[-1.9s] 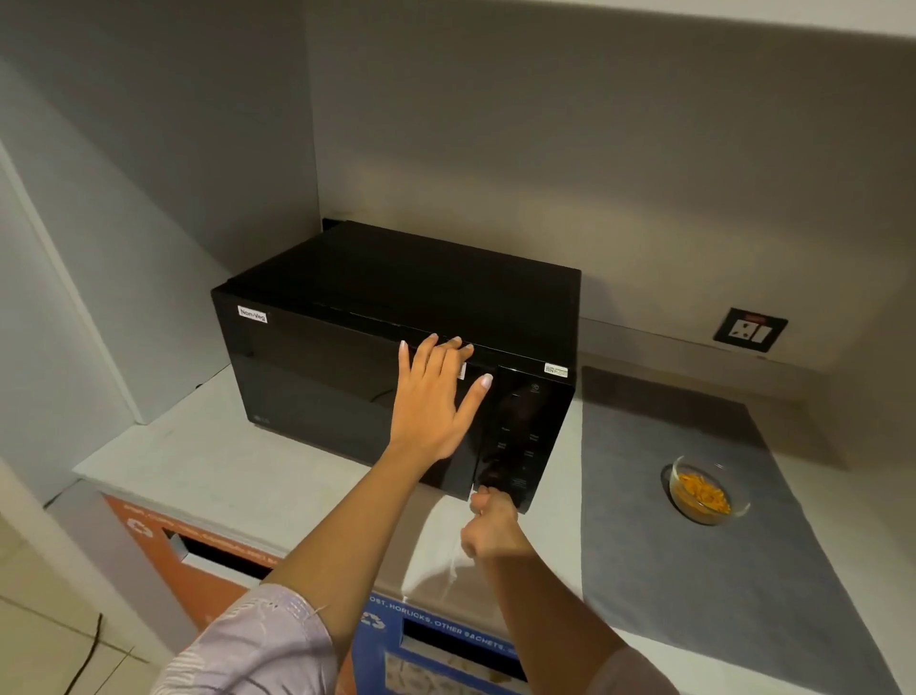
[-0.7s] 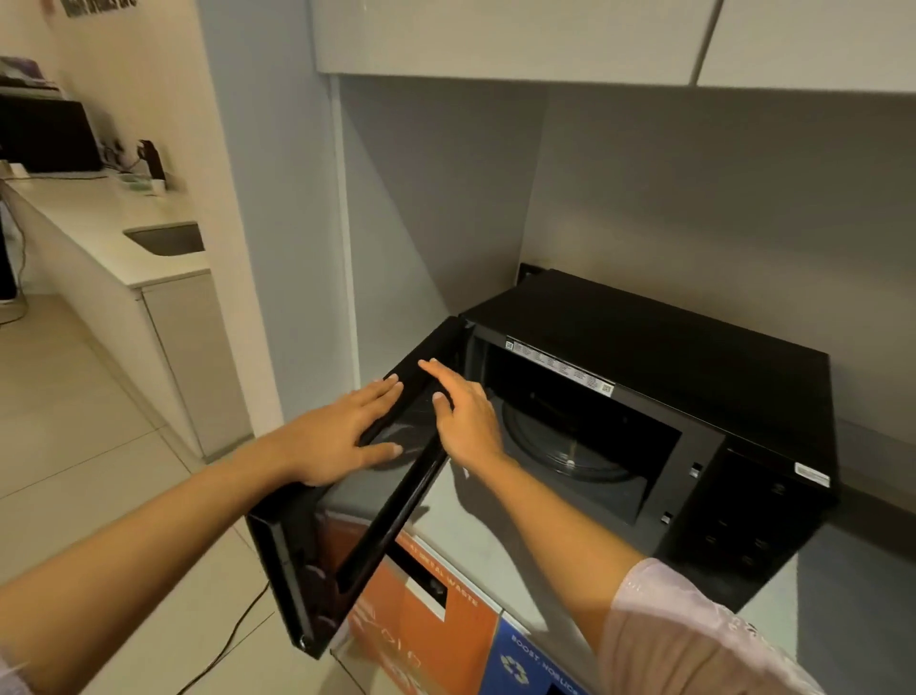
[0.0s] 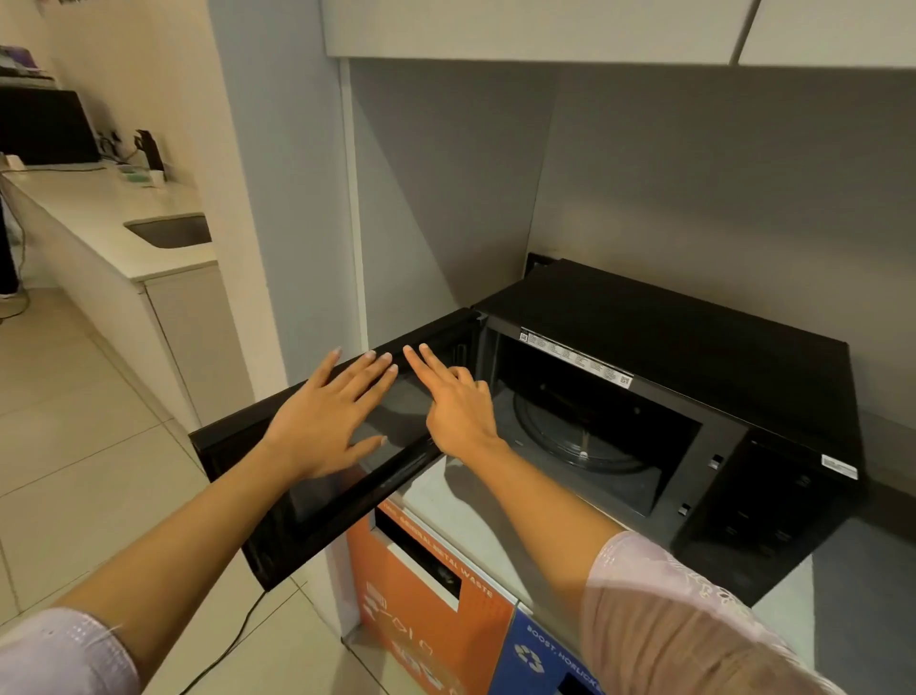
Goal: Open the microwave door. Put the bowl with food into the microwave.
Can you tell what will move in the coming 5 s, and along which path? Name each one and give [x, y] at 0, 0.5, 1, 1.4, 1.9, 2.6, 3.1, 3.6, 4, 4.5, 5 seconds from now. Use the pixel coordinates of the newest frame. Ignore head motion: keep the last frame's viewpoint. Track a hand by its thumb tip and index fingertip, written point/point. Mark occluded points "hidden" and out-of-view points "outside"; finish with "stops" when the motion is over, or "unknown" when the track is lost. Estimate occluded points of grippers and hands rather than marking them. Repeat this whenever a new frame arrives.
glass bowl of orange food: outside outside outside outside outside outside outside [888, 683] [699, 637] [569, 516] [580, 433]
left hand: [392, 435]/[392, 363] [503, 465]/[499, 432] [699, 573]/[707, 552] outside outside outside outside [866, 670]/[875, 655] [669, 625]/[679, 604] [550, 557]/[559, 498] [568, 460]/[562, 419]
right hand: [442, 408]/[412, 346] [525, 447]/[531, 412] [711, 581]/[733, 549] outside outside outside outside outside [737, 675]/[749, 634] [593, 538]/[604, 507] [607, 436]/[617, 434]

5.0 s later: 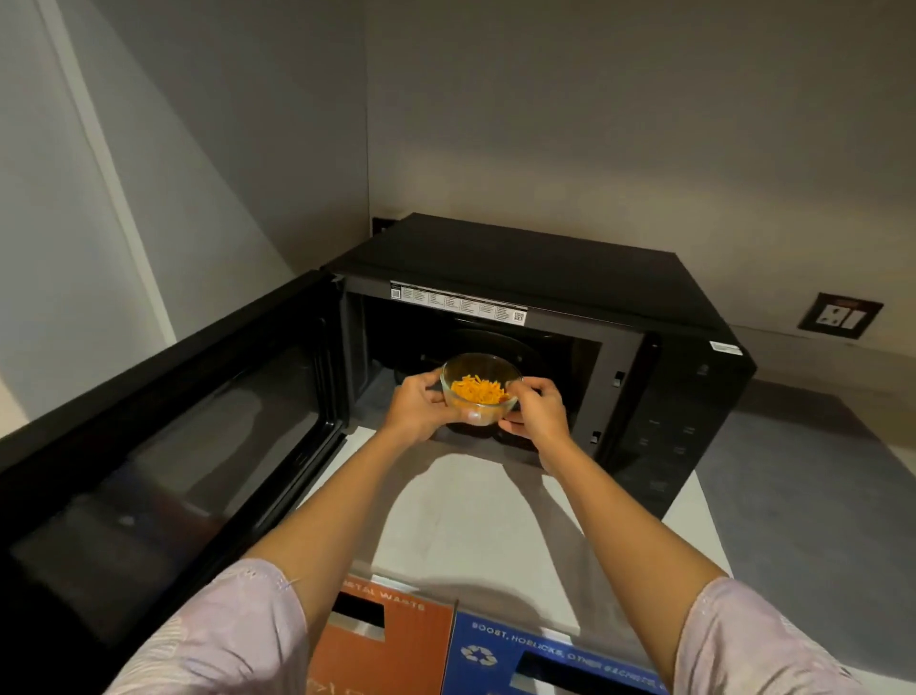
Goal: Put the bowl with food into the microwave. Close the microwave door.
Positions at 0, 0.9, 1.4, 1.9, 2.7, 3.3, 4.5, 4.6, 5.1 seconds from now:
black microwave door: [172, 480] [172, 480] [172, 480] [172, 480] [179, 494] [411, 485] [463, 391] stops
glass bowl of orange food: [479, 390] [478, 358] [478, 358] [481, 347] [481, 347] hidden hidden hidden hidden
left hand: [476, 422]/[457, 379] [474, 381]/[452, 355] [481, 380]/[453, 359] [446, 396]/[426, 335] [328, 379]/[245, 300] [500, 396]/[410, 334] [532, 409]/[522, 301] [533, 404]/[522, 300] [561, 352]/[528, 260]
right hand: [510, 384]/[517, 380] [513, 345]/[506, 350] [509, 355]/[515, 350] [441, 378]/[435, 347] [285, 334]/[282, 288] [371, 351]/[351, 322] [532, 294]/[530, 267] [535, 292]/[531, 265] [575, 282]/[580, 250]

